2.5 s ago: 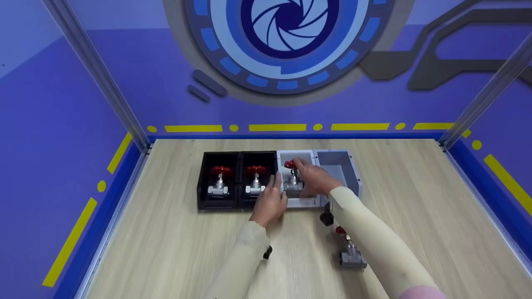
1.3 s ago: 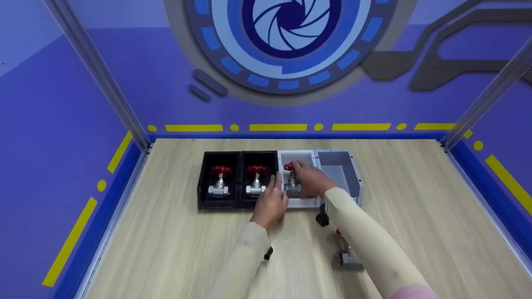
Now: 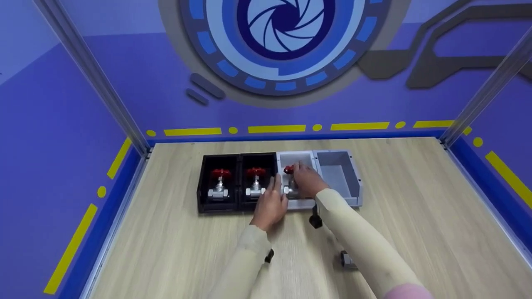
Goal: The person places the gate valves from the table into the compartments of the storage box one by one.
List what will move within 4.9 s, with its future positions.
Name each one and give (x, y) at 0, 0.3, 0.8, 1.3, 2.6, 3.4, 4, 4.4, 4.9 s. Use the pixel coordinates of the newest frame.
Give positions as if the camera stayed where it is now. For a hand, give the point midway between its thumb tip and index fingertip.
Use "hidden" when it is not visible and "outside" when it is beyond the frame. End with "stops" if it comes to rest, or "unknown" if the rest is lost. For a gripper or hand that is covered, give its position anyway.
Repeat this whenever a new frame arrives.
right hand: (300, 179) (300, 180) (301, 180) (297, 181) (306, 186) (314, 190) (321, 193) (327, 194) (329, 195)

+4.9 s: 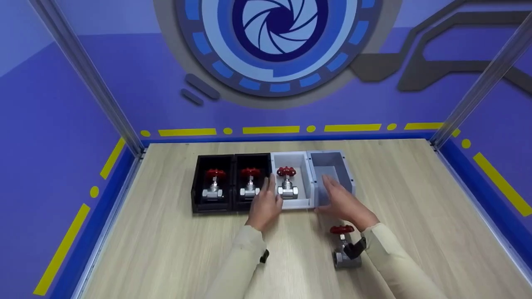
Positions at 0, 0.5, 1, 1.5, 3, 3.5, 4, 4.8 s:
left hand: (278, 187) (278, 187) (279, 187) (279, 187) (303, 188) (311, 187) (314, 187) (316, 189)
right hand: (323, 195) (327, 198) (331, 200) (336, 204) (348, 223) (347, 230) (347, 241) (349, 246)

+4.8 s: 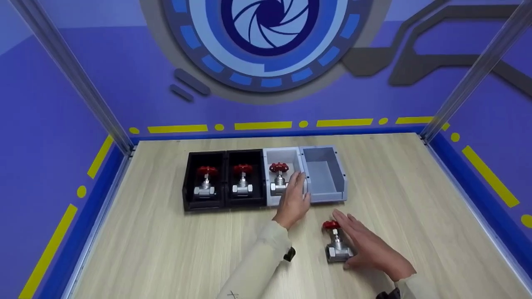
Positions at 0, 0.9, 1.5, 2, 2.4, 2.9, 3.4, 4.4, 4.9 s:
metal gate valve with red handwheel: (337, 243) (337, 243) (337, 244) (338, 243) (337, 242) (337, 237) (337, 230) (336, 214) (334, 208)
right hand: (341, 241) (342, 242) (342, 242) (343, 242) (343, 241) (344, 237) (344, 229) (343, 214) (341, 209)

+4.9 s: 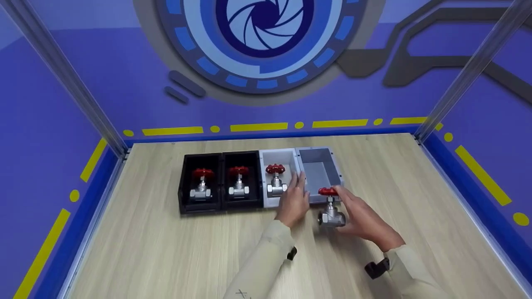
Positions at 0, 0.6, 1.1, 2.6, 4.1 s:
metal gate valve with red handwheel: (331, 208) (330, 204) (329, 197) (328, 188) (322, 179)
right hand: (338, 210) (336, 205) (335, 199) (333, 191) (327, 181)

